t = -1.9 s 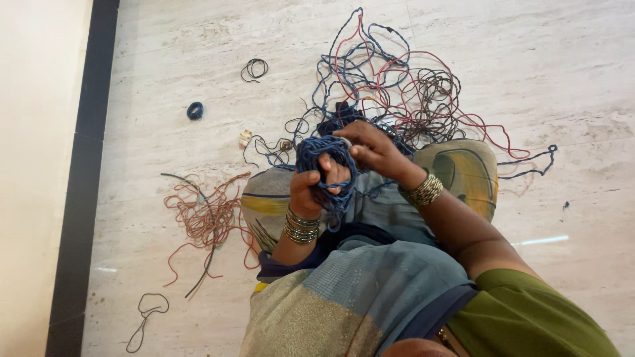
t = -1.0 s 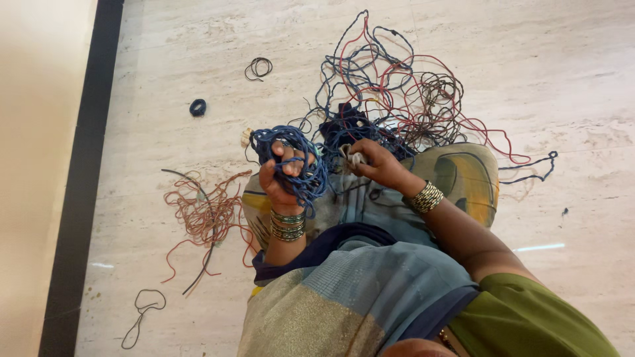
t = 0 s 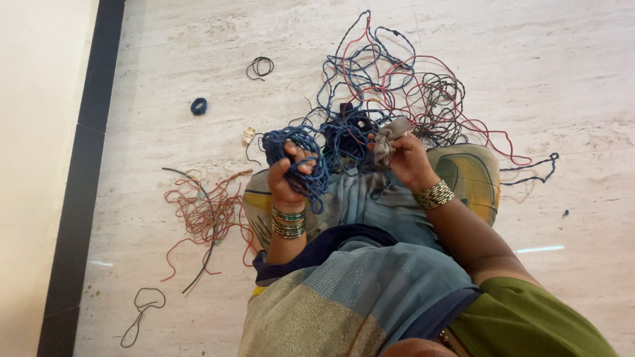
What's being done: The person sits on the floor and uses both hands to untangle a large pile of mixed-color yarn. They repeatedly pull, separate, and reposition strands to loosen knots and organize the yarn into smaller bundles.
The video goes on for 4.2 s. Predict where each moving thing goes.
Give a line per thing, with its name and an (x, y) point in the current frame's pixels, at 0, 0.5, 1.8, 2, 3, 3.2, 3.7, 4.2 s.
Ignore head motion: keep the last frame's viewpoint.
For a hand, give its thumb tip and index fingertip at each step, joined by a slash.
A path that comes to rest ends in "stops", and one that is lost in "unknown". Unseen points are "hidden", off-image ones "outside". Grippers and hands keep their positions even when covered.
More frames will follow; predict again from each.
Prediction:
blue twisted cord bundle: (296, 161) (282, 157) (275, 164) (259, 156) (309, 156) (281, 153) (322, 153) (339, 142)
small grey cloth: (389, 139) (376, 158) (350, 160) (347, 184) (374, 175) (377, 167) hidden hidden
left hand: (285, 163)/(292, 152) (260, 159)/(266, 149) (253, 167)/(251, 147) (238, 163)/(233, 143) (323, 163)/(324, 151) (276, 156)/(271, 144) (339, 165)/(332, 159) (355, 166)/(351, 150)
right hand: (393, 141)/(386, 127) (371, 161)/(370, 148) (347, 169)/(328, 150) (349, 189)/(325, 158) (363, 156)/(355, 150) (366, 151)/(364, 138) (348, 187)/(344, 178) (359, 156)/(360, 152)

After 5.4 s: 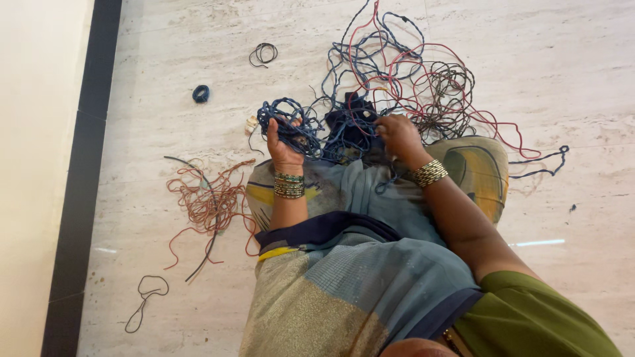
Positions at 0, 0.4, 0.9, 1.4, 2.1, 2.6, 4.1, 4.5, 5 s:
blue twisted cord bundle: (292, 126) (279, 126) (302, 125) (285, 125) (299, 120) (329, 136) (339, 138) (336, 137) (316, 132)
small grey cloth: hidden (463, 85) (438, 113) (419, 136) (418, 118) (442, 68) hidden hidden (417, 114)
left hand: (270, 121)/(280, 122) (267, 118)/(269, 119) (301, 111)/(300, 112) (274, 110)/(278, 112) (294, 109)/(297, 110) (331, 131)/(333, 132) (342, 137)/(347, 136) (352, 146)/(348, 143) (320, 126)/(326, 125)
right hand: (379, 128)/(377, 124) (459, 76)/(462, 71) (399, 138)/(397, 137) (413, 107)/(411, 103) (408, 86)/(402, 85) (450, 45)/(452, 38) (359, 131)/(358, 125) (361, 136)/(358, 130) (405, 96)/(394, 79)

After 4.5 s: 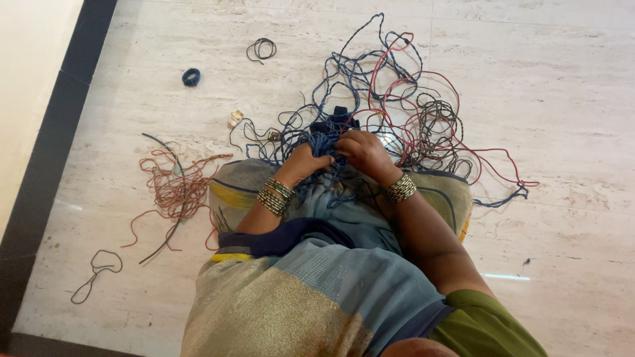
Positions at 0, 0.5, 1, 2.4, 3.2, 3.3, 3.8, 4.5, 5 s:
blue twisted cord bundle: (319, 149) (301, 139) (290, 132) (235, 79) (285, 126) (260, 105) (297, 134) (230, 107) (228, 114)
small grey cloth: hidden (396, 142) (382, 160) (372, 150) (389, 120) (361, 138) hidden hidden (336, 181)
tangle of red, blue and brown cords: (397, 105) (394, 103) (393, 102) (390, 99) (391, 99) (392, 99) (389, 101) (389, 100) (384, 99)
left hand: (333, 160)/(330, 156) (306, 134)/(311, 135) (293, 126)/(295, 122) (210, 79)/(219, 71) (258, 125)/(271, 119) (249, 116)/(255, 106) (317, 144)/(308, 138) (195, 112)/(202, 105) (258, 114)/(250, 105)
right hand: (342, 152)/(340, 146) (389, 124)/(381, 107) (365, 143)/(358, 132) (360, 144)/(353, 136) (387, 116)/(385, 116) (358, 135)/(361, 133) (332, 172)/(329, 164) (354, 141)/(357, 139) (336, 172)/(327, 165)

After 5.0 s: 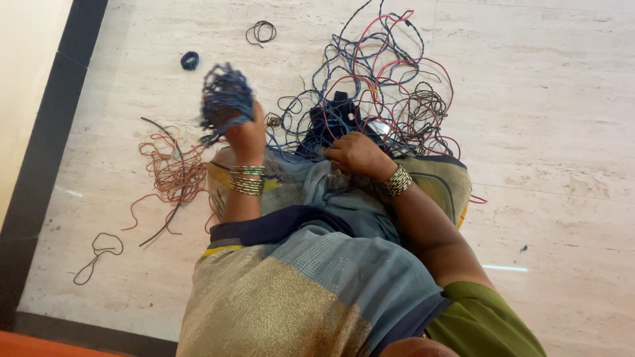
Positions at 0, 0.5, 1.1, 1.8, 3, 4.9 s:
blue twisted cord bundle: (226, 99) (325, 137) (301, 120) (305, 74) (203, 80) (241, 98)
small grey cloth: (337, 171) (373, 145) (421, 112) (455, 102) (481, 37) (422, 117)
tangle of red, blue and brown cords: (389, 85) (390, 86) (386, 89) (390, 92) (376, 76) (368, 101)
left hand: (258, 99)/(249, 90) (342, 158)/(336, 148) (301, 110)/(309, 113) (319, 87)/(323, 81) (195, 87)/(198, 78) (212, 99)/(219, 95)
right hand: (337, 161)/(328, 153) (354, 134)/(351, 127) (428, 96)/(430, 84) (459, 80)/(461, 60) (466, 15)/(464, 12) (419, 92)/(410, 90)

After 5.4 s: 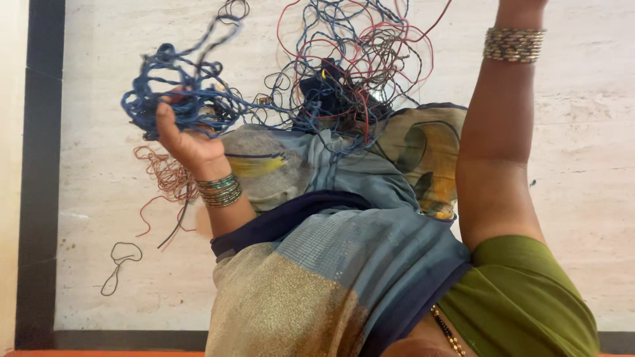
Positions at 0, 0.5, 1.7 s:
blue twisted cord bundle: (181, 93) (164, 71) (146, 65)
small grey cloth: (439, 66) (466, 46) hidden
tangle of red, blue and brown cords: (360, 66) (361, 63) (375, 67)
left hand: (157, 107)/(167, 96) (125, 86)/(137, 76) (147, 75)/(138, 57)

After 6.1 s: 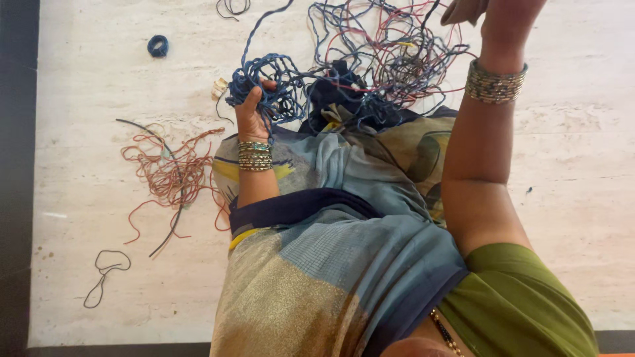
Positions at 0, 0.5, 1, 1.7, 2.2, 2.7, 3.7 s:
small grey cloth: hidden (447, 48) (438, 54) (427, 62) (429, 82) (430, 99) (415, 82)
tangle of red, blue and brown cords: hidden (386, 61) (389, 71) (385, 68) (381, 71) (377, 74) (374, 68)
left hand: (259, 88)/(259, 80) (250, 84)/(253, 77) (242, 84)/(246, 76) (249, 85)/(255, 78) (256, 89)/(259, 80) (243, 84)/(247, 75) (245, 85)/(249, 76)

